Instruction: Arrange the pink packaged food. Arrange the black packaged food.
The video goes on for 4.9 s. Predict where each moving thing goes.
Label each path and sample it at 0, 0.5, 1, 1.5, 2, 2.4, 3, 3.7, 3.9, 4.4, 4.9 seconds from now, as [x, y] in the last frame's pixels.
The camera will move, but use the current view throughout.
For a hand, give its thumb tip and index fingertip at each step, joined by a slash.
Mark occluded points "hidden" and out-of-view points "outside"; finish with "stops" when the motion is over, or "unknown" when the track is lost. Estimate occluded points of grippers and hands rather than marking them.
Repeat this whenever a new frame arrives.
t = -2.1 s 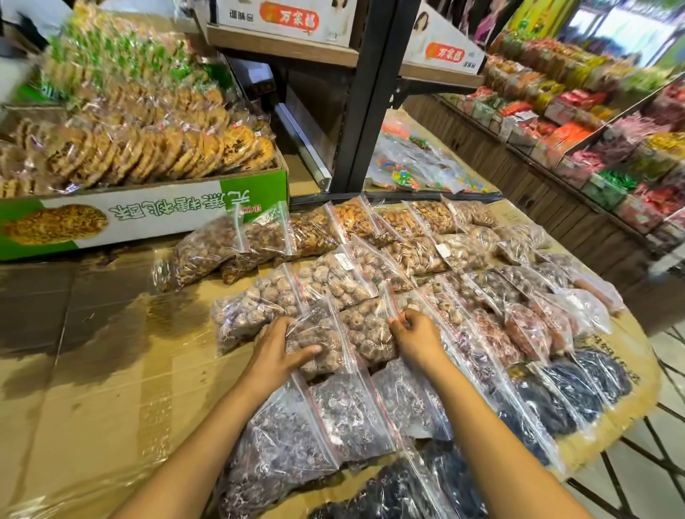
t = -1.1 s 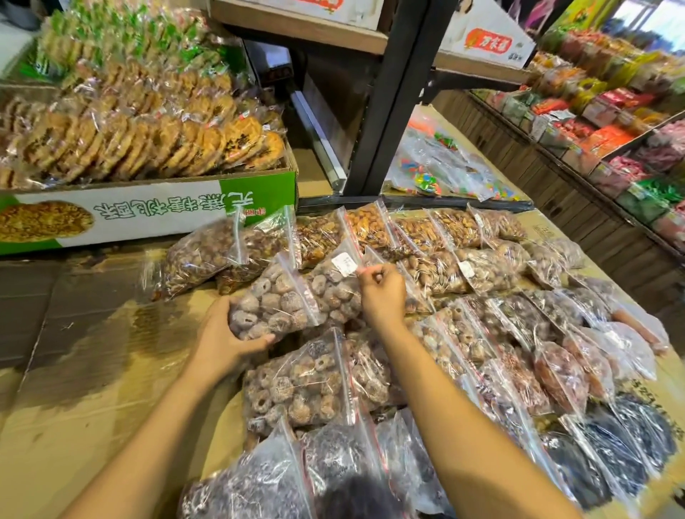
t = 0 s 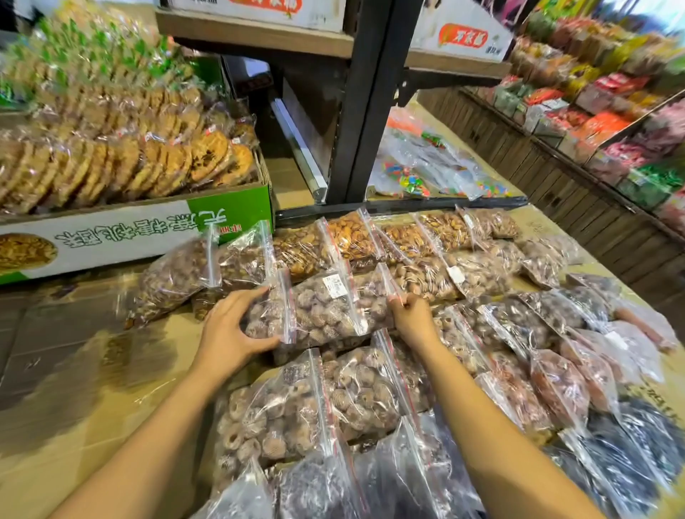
bag of round brown dried fruit: [269, 314] [244, 327] stops
bag of black dried fruit: [619, 462] [619, 462] [619, 462] [619, 462] [619, 462] [635, 481] [606, 459] [649, 479] stops
bag of black dried fruit: [655, 437] [655, 437] [655, 437] [655, 437] [655, 437] [655, 437] [669, 443] outside stops
small bag of pink dried fruit: [646, 323] [646, 323] [646, 323] [646, 323] [646, 323] [646, 323] [646, 323] [646, 323] [638, 319] [606, 319] [606, 321]
labelled bag of pink dried fruit: [626, 351] [626, 351] [626, 351] [626, 351] [626, 351] [626, 351] [626, 351] [626, 351] [626, 351] [599, 344] [617, 344]
bag of pink dried fruit: [594, 372] [594, 372] [594, 372] [594, 372] [594, 372] [594, 372] [594, 372] [617, 359] [607, 358] [627, 364] [659, 360]
bag of reddish-pink dried fruit: [560, 387] [560, 387] [560, 387] [560, 387] [560, 387] [560, 387] [560, 387] [560, 387] [560, 387] [588, 368] [601, 370]
left hand: [282, 336]/[270, 286] [246, 397]/[205, 325] outside outside outside outside/[660, 469] [680, 502]/[603, 423] [660, 354]/[663, 384] [627, 360]/[661, 381] [652, 359]/[636, 357] [670, 351]/[684, 370]
right hand: [393, 296]/[391, 304] [341, 339]/[361, 316] outside outside outside outside [669, 469]/[631, 406] outside [683, 365]/[670, 313] [658, 351]/[637, 304] [656, 350]/[636, 305]

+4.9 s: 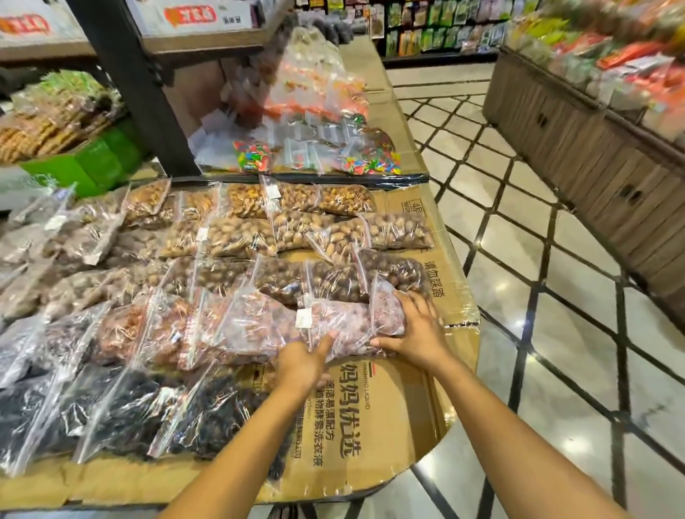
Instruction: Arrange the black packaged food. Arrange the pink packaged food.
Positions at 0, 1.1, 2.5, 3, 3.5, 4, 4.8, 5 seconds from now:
small bag of pink dried fruit: [389, 310] [390, 305] [354, 315] [358, 314] [361, 315] [380, 318] stops
labelled bag of pink dried fruit: [340, 326] [313, 329] [307, 321] [306, 322] [306, 321] [294, 321] [287, 315] [287, 316]
bag of pink dried fruit: [260, 324] [249, 320] [263, 332] [259, 332] [257, 326] [246, 329] [241, 321] [242, 321]
bag of reddish-pink dried fruit: [166, 332] [166, 332] [166, 332] [166, 332] [166, 332] [174, 322] [192, 331] [194, 331]
left hand: [334, 331]/[318, 350] [275, 328]/[267, 342] [245, 318]/[235, 308] [239, 322]/[226, 307] [232, 322]/[236, 318] [203, 324]/[196, 326] [151, 308]/[146, 319] [153, 306]/[160, 313]
right hand: [370, 339]/[397, 289] [385, 345]/[398, 316] [332, 359]/[364, 294] [340, 350]/[363, 300] [345, 351]/[366, 307] [260, 349]/[293, 283] [224, 349]/[268, 289] [225, 350]/[270, 290]

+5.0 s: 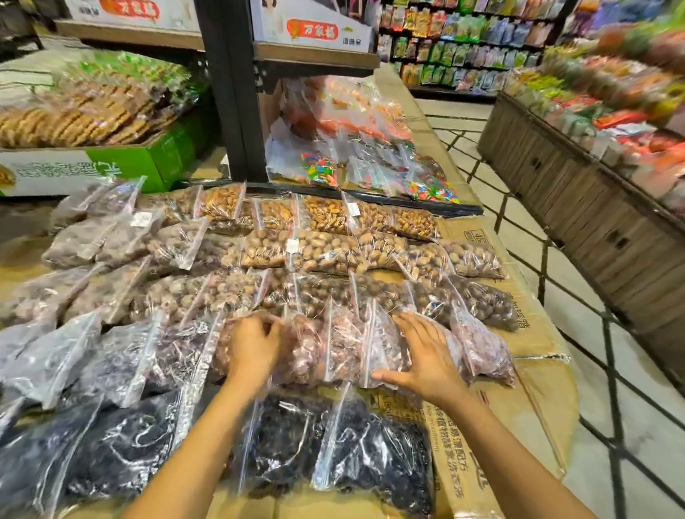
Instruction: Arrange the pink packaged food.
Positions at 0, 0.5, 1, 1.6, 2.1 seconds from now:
small bag of pink dried fruit: [482, 345] [482, 345] [471, 341] [481, 345] [504, 358]
labelled bag of pink dried fruit: [437, 342] [441, 349] [445, 352] [447, 355] [454, 359]
bag of pink dried fruit: [383, 345] [385, 349] [398, 352] [403, 362] [389, 358]
bag of reddish-pink dried fruit: [342, 345] [343, 345] [347, 339] [358, 350] [352, 349]
left hand: [277, 321]/[282, 329] [281, 319]/[260, 311] [411, 362]/[365, 320] [408, 378]/[373, 343] [305, 404]/[255, 372]
right hand: [371, 374]/[395, 313] [372, 374]/[395, 314] [470, 380]/[488, 334] [474, 384]/[487, 338] [371, 383]/[385, 327]

